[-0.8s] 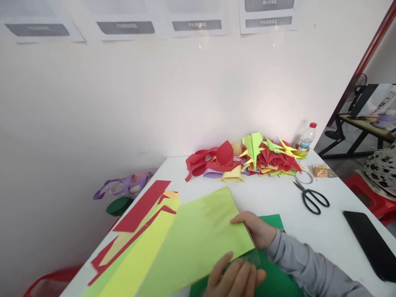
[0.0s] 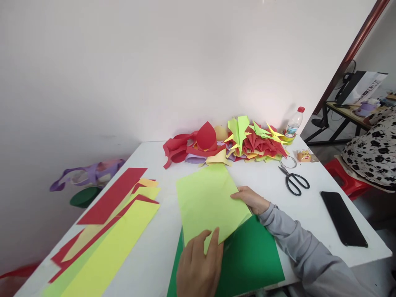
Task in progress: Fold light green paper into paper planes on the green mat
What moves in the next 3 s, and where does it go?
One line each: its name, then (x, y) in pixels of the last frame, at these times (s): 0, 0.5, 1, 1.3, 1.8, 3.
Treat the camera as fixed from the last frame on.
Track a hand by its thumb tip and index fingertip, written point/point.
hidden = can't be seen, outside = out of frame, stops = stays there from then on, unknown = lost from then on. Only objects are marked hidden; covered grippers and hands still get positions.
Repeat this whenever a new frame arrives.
stack of colored paper with light green top: (210, 205) (210, 204) (212, 207) (212, 207) (211, 208) (215, 215)
left hand: (219, 242)/(220, 234) (228, 230)/(231, 237) (240, 223)/(241, 234) (241, 221)/(241, 225) (237, 220)/(235, 214) (190, 180)/(187, 186)
right hand: (230, 198)/(227, 198) (235, 228)/(239, 238) (244, 218)/(241, 210) (245, 216)/(245, 211) (245, 214)/(245, 210) (242, 215)/(244, 212)

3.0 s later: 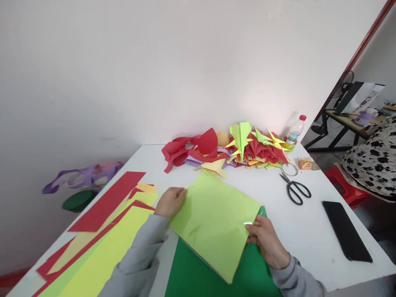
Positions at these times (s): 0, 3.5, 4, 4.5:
stack of colored paper with light green top: (214, 223) (58, 228) hidden hidden
left hand: (190, 186)/(186, 192) (126, 238)/(107, 231) unknown
right hand: (243, 225)/(245, 221) (217, 202)/(221, 204) (215, 204)/(219, 206) (213, 208)/(216, 210)

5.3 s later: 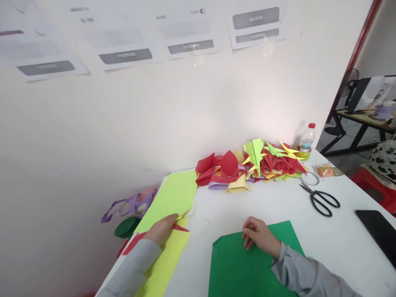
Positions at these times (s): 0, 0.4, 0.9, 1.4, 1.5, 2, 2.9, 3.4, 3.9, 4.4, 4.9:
light green paper sheet: (170, 199) (170, 197) (170, 200) (169, 202) (163, 206) (260, 234) (256, 231) (262, 226) (264, 223) (265, 211) (261, 225)
left hand: (180, 223)/(180, 216) (178, 216)/(172, 225) unknown
right hand: (240, 229)/(244, 231) (240, 231)/(244, 231) (255, 225)/(255, 226) (278, 209)/(276, 214) (277, 209)/(276, 215) (276, 214)/(271, 214) (274, 213)/(272, 215) (279, 211)/(278, 210) (283, 215)/(279, 211) (301, 196)/(301, 192) (298, 210)/(297, 205)

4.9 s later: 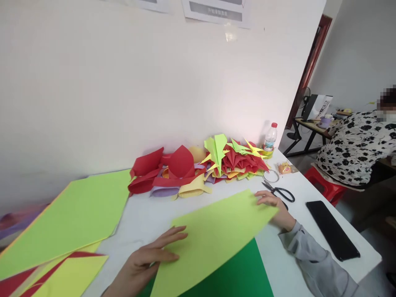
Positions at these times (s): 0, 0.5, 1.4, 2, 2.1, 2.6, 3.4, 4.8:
light green paper sheet: (213, 235) (210, 240) (221, 235) (228, 236) (229, 236) (233, 236) (228, 234) (232, 236)
left hand: (165, 256)/(179, 261) (170, 262)/(180, 255) (198, 277)/(209, 275) (199, 277)/(208, 258) (211, 284)/(219, 260) (214, 278)/(217, 251) (204, 279)/(214, 253) (211, 263)/(210, 236)
right hand: (257, 210)/(257, 205) (252, 224)/(250, 222) (244, 256)/(238, 244) (242, 233)/(259, 235) (244, 232)/(260, 234) (251, 241)/(264, 245) (246, 238)/(260, 247) (255, 225)/(250, 223)

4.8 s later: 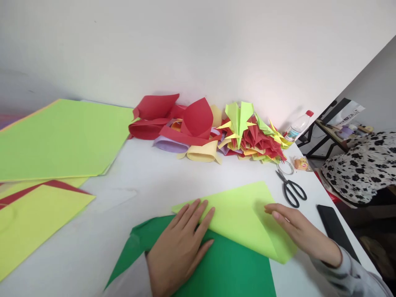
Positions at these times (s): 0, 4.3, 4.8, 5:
right hand: (273, 214)/(263, 210) (252, 198)/(246, 196) stops

